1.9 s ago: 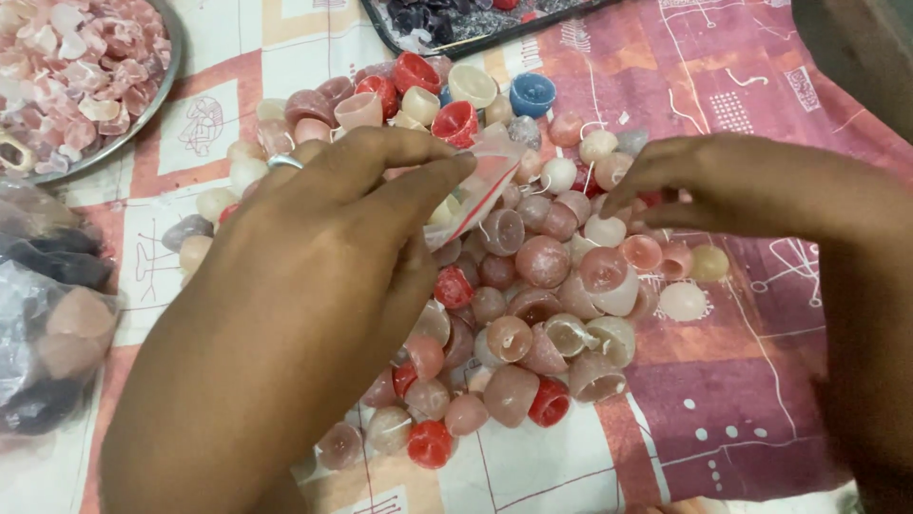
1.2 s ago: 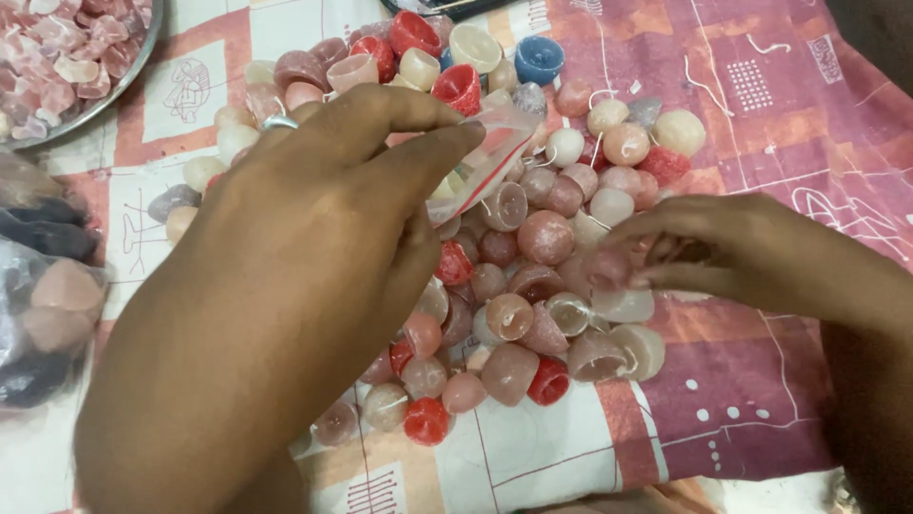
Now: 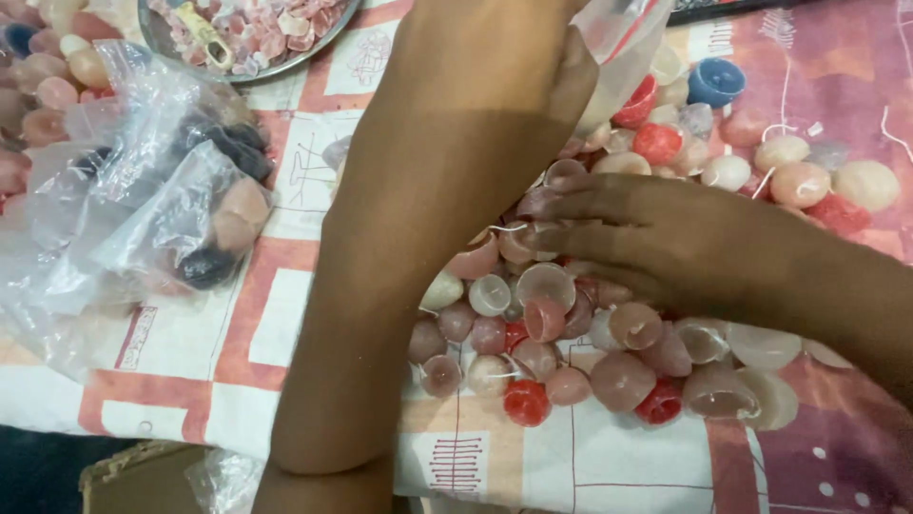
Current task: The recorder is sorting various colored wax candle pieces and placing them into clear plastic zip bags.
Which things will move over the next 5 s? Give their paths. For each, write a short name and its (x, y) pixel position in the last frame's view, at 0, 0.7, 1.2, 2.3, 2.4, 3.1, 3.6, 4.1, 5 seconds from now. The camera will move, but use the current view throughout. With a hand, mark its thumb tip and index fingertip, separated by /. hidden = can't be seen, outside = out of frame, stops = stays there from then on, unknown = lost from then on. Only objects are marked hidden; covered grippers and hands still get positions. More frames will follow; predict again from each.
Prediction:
clear zip bag with red stripe: (621, 57) (600, 36) (604, 23) (666, 97) (665, 105) (676, 112) (673, 141) (752, 133) (753, 97)
gray-green wax piece: hidden hidden hidden (658, 114) (663, 109) (665, 96) (692, 146) (721, 199) (684, 203)
left hand: (560, 35)/(566, 7) (522, 27)/outside (530, 20)/outside (631, 172)/(664, 76) (615, 151)/(668, 66) (626, 133)/(694, 63) (626, 132)/(657, 119) (766, 97)/(783, 15) (774, 68)/outside
right hand: (598, 275)/(557, 233) (689, 279)/(639, 232) (581, 212)/(558, 185) (689, 145)/(697, 106) (694, 131)/(710, 89) (688, 142)/(726, 72) (694, 169)/(728, 124) (787, 118)/(796, 89) (753, 119)/(749, 95)

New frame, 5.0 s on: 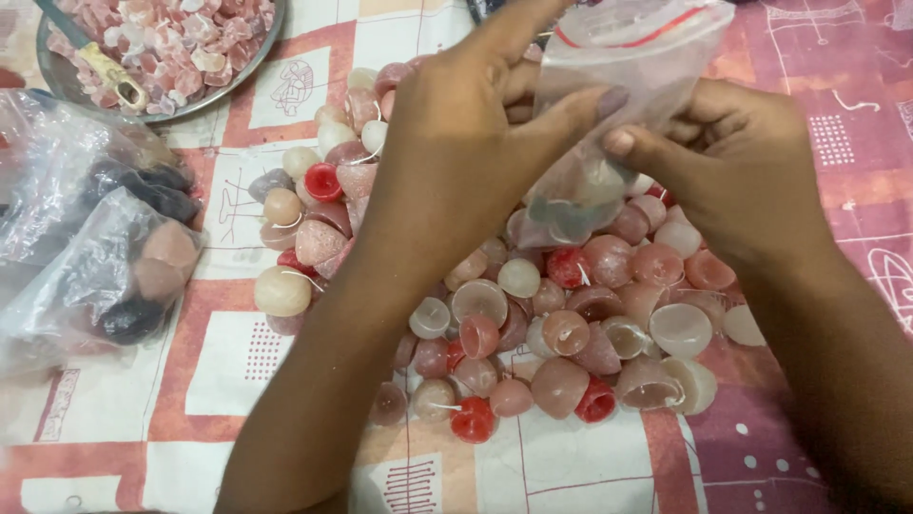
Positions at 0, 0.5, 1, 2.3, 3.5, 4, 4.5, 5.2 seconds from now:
clear zip bag with red stripe: (606, 121) (435, 83) (62, 195) hidden hidden (53, 209) stops
plain clear zip bag: hidden hidden hidden outside outside (373, 414) (552, 77) (442, 82)
gray-green wax piece: (568, 220) (436, 123) (57, 215) hidden hidden hidden outside outside
left hand: (598, 101)/outside (359, 51)/(346, 16) outside outside outside (212, 345)/(274, 295) (436, 91)/(411, 50) (357, 74)/outside

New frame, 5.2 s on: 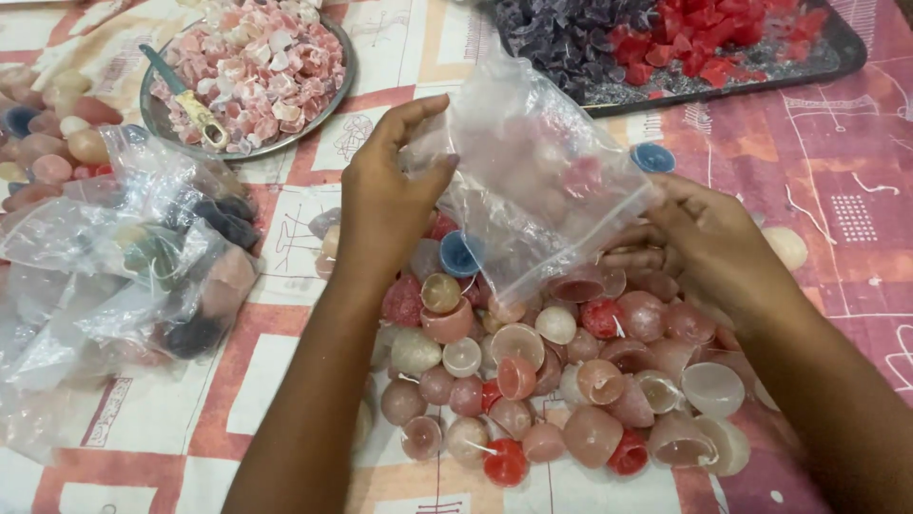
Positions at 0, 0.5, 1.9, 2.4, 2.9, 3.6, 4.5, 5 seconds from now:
plain clear zip bag: (535, 178) (564, 186) (549, 183) (603, 204) (593, 221) (572, 210) (571, 194) (531, 146)
large blue wax cup: (652, 158) (652, 158) (652, 158) (652, 158) (652, 158) (640, 154) (570, 242) (574, 166)
left hand: (453, 162)/(436, 97) (527, 187)/(510, 137) (506, 230)/(531, 197) (642, 363)/(688, 302) (525, 261)/(559, 202) (473, 223)/(532, 165) (520, 238)/(553, 153) (567, 224)/(610, 149)
right hand: (652, 196)/(630, 184) (634, 199)/(640, 159) (602, 265)/(594, 240) (599, 341)/(577, 285) (676, 310)/(635, 267) (648, 176)/(615, 143) (568, 278)/(565, 208) (565, 242)/(547, 221)

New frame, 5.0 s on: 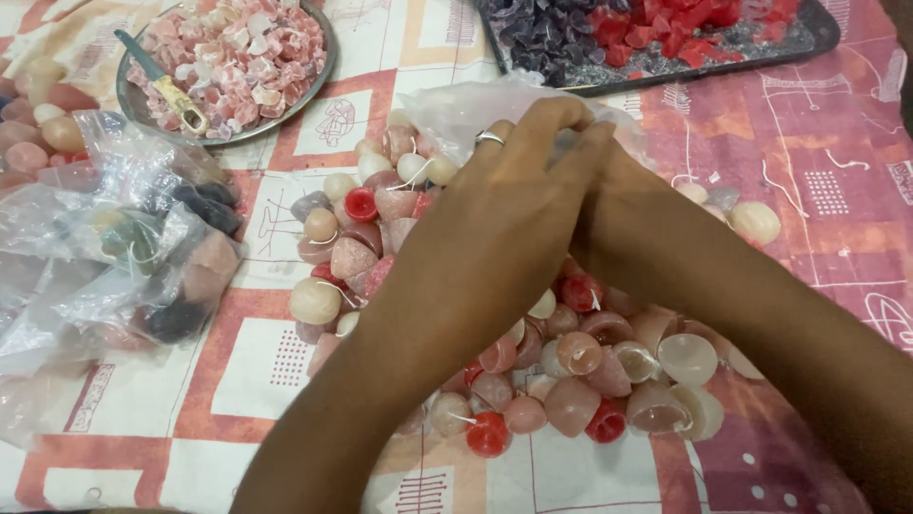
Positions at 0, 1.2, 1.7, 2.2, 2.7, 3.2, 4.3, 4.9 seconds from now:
plain clear zip bag: (521, 121) (562, 138) (561, 159) (567, 167) (554, 162) (558, 129) (551, 161) (551, 163)
large blue wax cup: (565, 146) (534, 173) (513, 158) (492, 144) (495, 150) hidden hidden hidden
mauve wax cup: (548, 255) (548, 255) (548, 255) (543, 256) (568, 181) hidden hidden hidden
left hand: (558, 200)/(600, 124) (491, 165)/(524, 73) (474, 184)/(527, 104) (471, 210)/(537, 116) (473, 217)/(540, 118) (469, 208)/(535, 112) (478, 197)/(522, 113) (464, 197)/(519, 111)
right hand: (555, 222)/(537, 201) (663, 206)/(620, 177) (588, 264)/(575, 223) (552, 287)/(551, 227) (597, 247)/(574, 156) (518, 207)/(517, 208) (759, 213)/(761, 190) (762, 256)/(766, 212)

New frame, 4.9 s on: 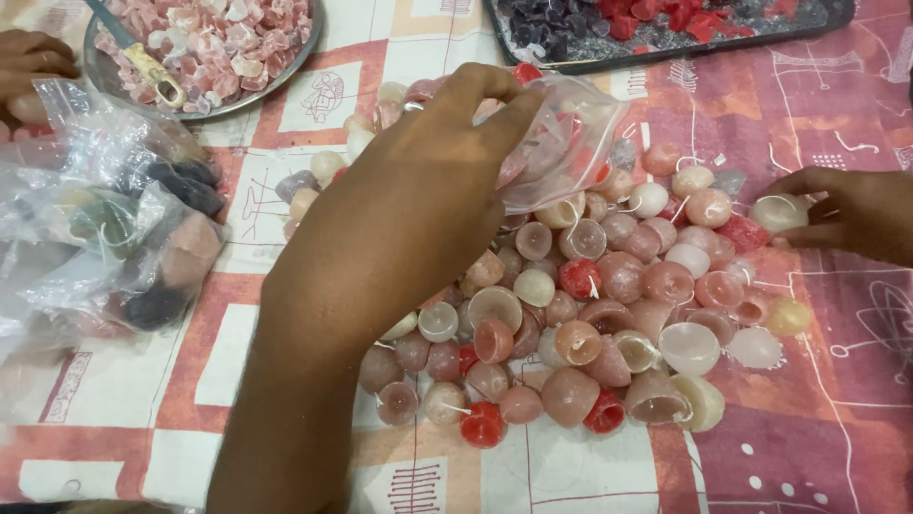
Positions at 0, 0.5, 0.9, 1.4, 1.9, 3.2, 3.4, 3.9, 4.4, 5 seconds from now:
plain clear zip bag: (564, 143) (541, 148) (548, 102) (544, 127) (542, 128) (539, 136) (609, 132) (584, 194) (589, 196) (588, 205)
large blue wax cup: hidden (485, 118) (491, 127) (499, 138) (501, 135) (539, 140) (632, 165) (629, 231) (618, 216) (624, 227)
mauve wax cup: hidden hidden hidden hidden hidden (537, 184) (610, 215) (576, 255) (572, 229) (578, 231)
cream wax cup: (779, 214) (565, 158) hidden hidden hidden (473, 187) (553, 220) (524, 249) (521, 236) (529, 231)
small blue wax cup: hidden hidden hidden hidden (502, 269) (618, 172) (643, 151) (639, 227) (629, 211) (632, 222)
left hand: (469, 180)/(530, 85) (459, 192)/(523, 92) (467, 189)/(530, 81) (461, 169)/(512, 58) (468, 192)/(516, 77) (441, 104)/(466, 105) (493, 71)/(461, 59) (520, 160)/(494, 135) (520, 174)/(527, 130) (521, 178)/(522, 126)
right hand: (772, 243)/(777, 199) (594, 204)/(554, 112) (529, 197)/(497, 190) (560, 305)/(482, 277) (508, 319)/(474, 257) (637, 126)/(659, 76) (728, 34)/outside (694, 151)/(706, 128) (681, 146)/(688, 122) (704, 170)/(701, 150)

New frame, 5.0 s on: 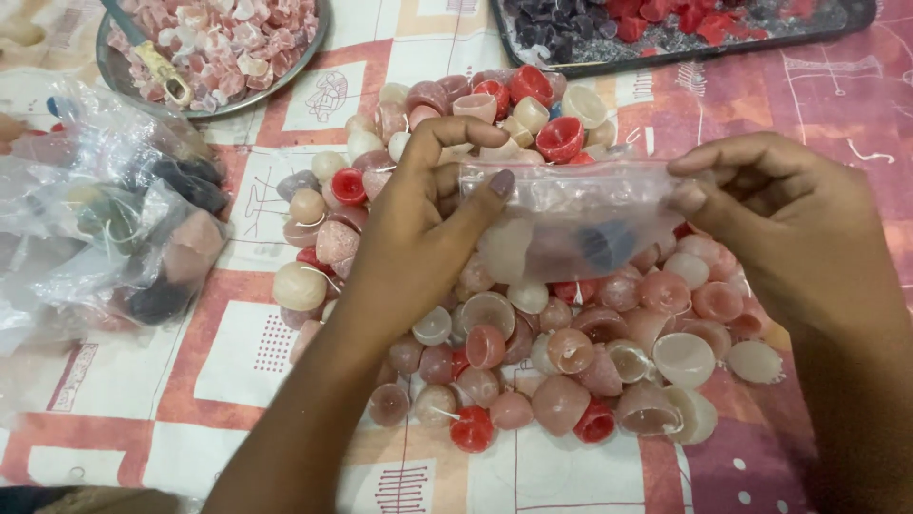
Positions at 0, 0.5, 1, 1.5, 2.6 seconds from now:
plain clear zip bag: (571, 221) (563, 237) (574, 260) (552, 263) (577, 273)
large blue wax cup: (606, 244) (607, 253) (609, 272) hidden hidden
mauve wax cup: (553, 251) (556, 260) (557, 281) hidden hidden
left hand: (500, 194)/(502, 142) (525, 243)/(525, 180) (522, 236)/(534, 213) (551, 278)/(557, 221) (547, 278)/(569, 248)
right hand: (693, 187)/(691, 166) (666, 236)/(670, 193) (655, 232)/(640, 209) (603, 285)/(596, 243) (612, 295)/(587, 241)

